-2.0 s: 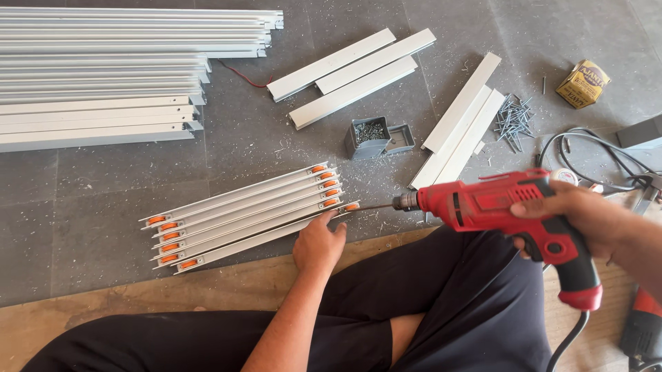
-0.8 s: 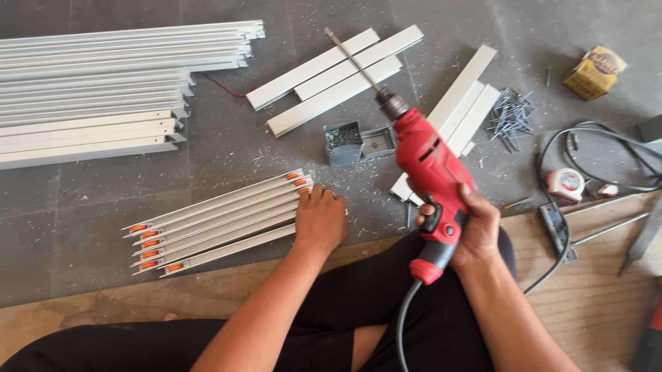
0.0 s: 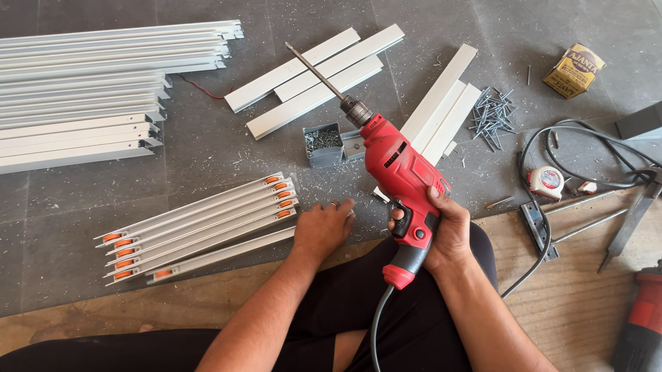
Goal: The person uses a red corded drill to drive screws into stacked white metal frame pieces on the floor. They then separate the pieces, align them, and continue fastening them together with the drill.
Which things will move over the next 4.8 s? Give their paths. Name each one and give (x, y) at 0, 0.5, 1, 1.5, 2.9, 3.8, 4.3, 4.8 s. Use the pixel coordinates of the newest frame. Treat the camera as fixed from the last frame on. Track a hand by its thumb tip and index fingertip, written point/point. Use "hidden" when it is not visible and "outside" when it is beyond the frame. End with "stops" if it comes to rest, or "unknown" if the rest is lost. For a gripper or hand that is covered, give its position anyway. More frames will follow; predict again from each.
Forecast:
red corded drill: (401, 167) (404, 167) (402, 164) (397, 163) (382, 194) (381, 192) (396, 171) (387, 174)
small orange roller in metal bracket: hidden (320, 192) (290, 186) hidden (233, 135) (237, 148) (304, 207) (333, 208)
left hand: (352, 217)/(348, 201) (320, 184)/(314, 180) (285, 175)/(288, 169) (308, 132)/(319, 132) (210, 84)/(228, 96) (212, 115)/(234, 115) (305, 198)/(303, 198) (338, 212)/(333, 201)
right hand: (436, 186)/(404, 175) (436, 186)/(408, 170) (437, 184)/(408, 170) (432, 182)/(404, 170) (416, 233)/(388, 183) (415, 211)/(382, 194) (429, 201)/(400, 176) (417, 200)/(392, 176)

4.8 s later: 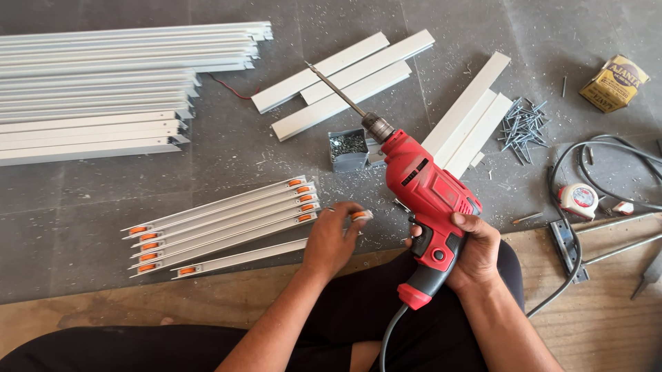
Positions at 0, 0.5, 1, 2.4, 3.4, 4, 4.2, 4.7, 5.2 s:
red corded drill: (423, 187) (418, 183) (425, 187) (423, 186) (423, 187) (422, 187) (432, 187) (518, 206) (461, 233)
white metal channel with orange rollers: (271, 251) (265, 252) (214, 251) (271, 252) (266, 252) (262, 258) (260, 261) (260, 266) (253, 264)
small orange roller in metal bracket: (360, 216) hidden hidden (368, 233) (362, 235) (351, 241) stops
left hand: (364, 221)/(360, 209) (316, 245)/(302, 235) (284, 245)/(285, 238) (376, 238)/(371, 225) (367, 240)/(363, 230) (335, 254)/(361, 234) stops
right hand: (457, 218)/(426, 189) (452, 211)/(424, 189) (458, 215)/(428, 192) (453, 210)/(424, 188) (452, 211)/(423, 189) (450, 212)/(422, 189) (462, 217)/(436, 183) (520, 237)/(469, 164) (524, 276)/(449, 192)

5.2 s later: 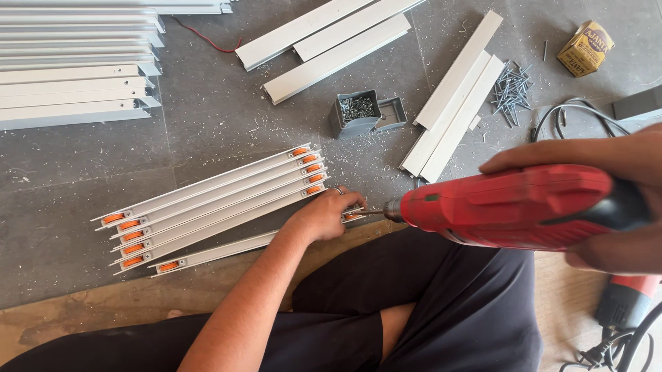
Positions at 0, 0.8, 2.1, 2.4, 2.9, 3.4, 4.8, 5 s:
red corded drill: (512, 209) (442, 203) (412, 246) (420, 256) (396, 223) (395, 246) (519, 314) (515, 303)
white metal channel with orange rollers: (257, 242) (259, 240) (257, 235) (255, 236) (258, 231) (249, 232) (246, 236) (241, 237)
small orange roller in metal bracket: (354, 215) (355, 212) (349, 208) (351, 209) hidden hidden (338, 214) (336, 216)
left hand: (338, 226)/(364, 205) (338, 226)/(366, 202) (339, 222)/(362, 196) (343, 219)/(363, 199) (341, 217)/(361, 191) (335, 214)/(342, 192) (316, 223)/(315, 214) (297, 239)/(291, 208)
right hand: (579, 251)/(500, 166) (509, 240)/(443, 175) (461, 290)/(394, 219) (475, 294)/(394, 227) (448, 259)/(389, 200) (462, 248)/(403, 221) (558, 321)/(543, 305) (541, 327)/(529, 294)

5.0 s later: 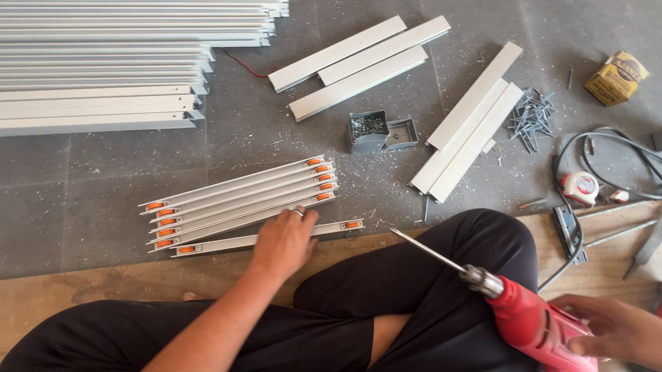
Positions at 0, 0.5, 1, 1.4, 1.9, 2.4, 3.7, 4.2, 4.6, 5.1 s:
red corded drill: (538, 329) (517, 324) (565, 335) (565, 335) (565, 335) hidden hidden hidden hidden hidden
white metal channel with orange rollers: (267, 238) (267, 229) (262, 229) (263, 226) (265, 218) (265, 218) (278, 210) stops
white metal channel with orange rollers: (242, 221) (255, 225) (262, 225) (260, 225) (265, 214) (261, 215) (260, 173) (266, 182) stops
white metal channel with orange rollers: (242, 210) (242, 210) (262, 213) (260, 211) (263, 203) (262, 200) (264, 153) stops
white metal channel with orange rollers: (242, 199) (242, 199) (263, 201) (259, 200) (262, 192) (262, 189) (266, 136) stops
white metal channel with orange rollers: (240, 191) (240, 191) (261, 193) (255, 191) (260, 183) (259, 181) (261, 124) stops
white metal channel with orange rollers: (232, 183) (232, 183) (242, 186) (238, 184) (243, 177) (249, 175) (237, 113) stops
small orange roller in metal bracket: (352, 224) (346, 202) (342, 208) (340, 202) (339, 196) hidden hidden hidden hidden hidden
left hand: (315, 243)/(311, 215) (247, 242)/(249, 176) (265, 245)/(262, 167) (266, 233)/(252, 161) (254, 229)/(247, 162) (259, 229)/(256, 160) (187, 176)/(181, 191) (182, 169)/(156, 175) (185, 160)/(169, 169) (177, 174)/(175, 167)
right hand: (566, 355)/(555, 322) (534, 355)/(500, 292) (363, 363)/(351, 285) (317, 199)/(325, 155) (344, 173)/(352, 155) (332, 206)/(338, 150) (344, 165)/(352, 161) (343, 159)/(357, 149) (344, 139)/(353, 145) (351, 144)/(356, 139)

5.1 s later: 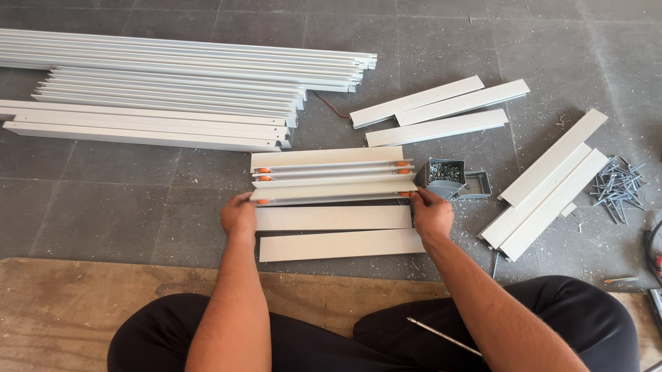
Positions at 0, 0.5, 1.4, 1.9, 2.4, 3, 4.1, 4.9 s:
white metal channel with orange rollers: (333, 190) (336, 192) (335, 200) (332, 208) stops
white metal channel with orange rollers: (333, 177) (333, 177) (333, 177) (327, 183) (321, 184) stops
bunch of long white metal profiles: (143, 126) (143, 126) (143, 126) (143, 126) (143, 126) (143, 126) (75, 118) (39, 115)
left hand: (253, 201)/(253, 194) (249, 208)/(249, 199) (262, 188)/(254, 186) (270, 187)/(244, 169) (262, 183)/(236, 169) (190, 205)/(172, 198) (197, 162)/(183, 165) (197, 161)/(183, 164)
right hand: (414, 194)/(418, 190) (409, 198)/(416, 182) (364, 194)/(375, 187) (372, 159)/(368, 150) (376, 173)/(371, 147) (326, 176)/(331, 137) (254, 152)/(262, 117) (239, 151)/(241, 112)

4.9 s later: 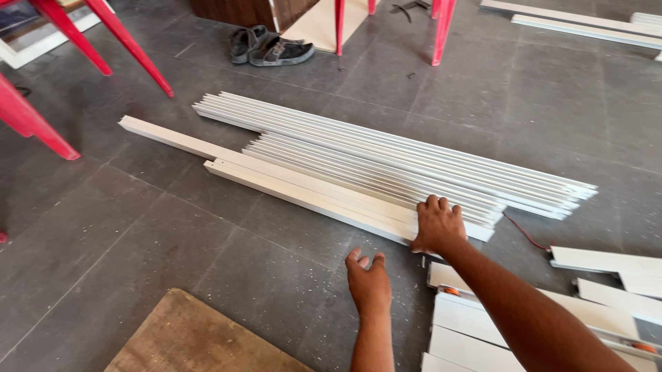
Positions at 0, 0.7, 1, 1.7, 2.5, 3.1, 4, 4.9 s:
bunch of long white metal profiles: (295, 188) (239, 231) stops
bunch of medium white metal channels: (367, 182) (367, 182) (367, 182) (354, 188) (310, 218) (297, 223) (306, 224) (303, 220)
bunch of long white metal channels: (385, 152) (385, 152) (385, 152) (385, 152) (385, 152) (385, 152) (385, 152) (371, 153)
left hand: (379, 253)/(356, 248) (343, 249)/(318, 245) (363, 255)/(344, 250) (384, 257)/(367, 252) (349, 229)/(306, 244) (358, 241)/(307, 253) (352, 245)/(316, 236) (348, 238)/(318, 234)
right hand: (412, 250)/(424, 209) (356, 269)/(369, 230) (443, 233)/(460, 188) (440, 249)/(443, 197) (373, 256)/(359, 270) (363, 255)/(361, 243) (443, 205)/(459, 164) (483, 228)/(486, 176)

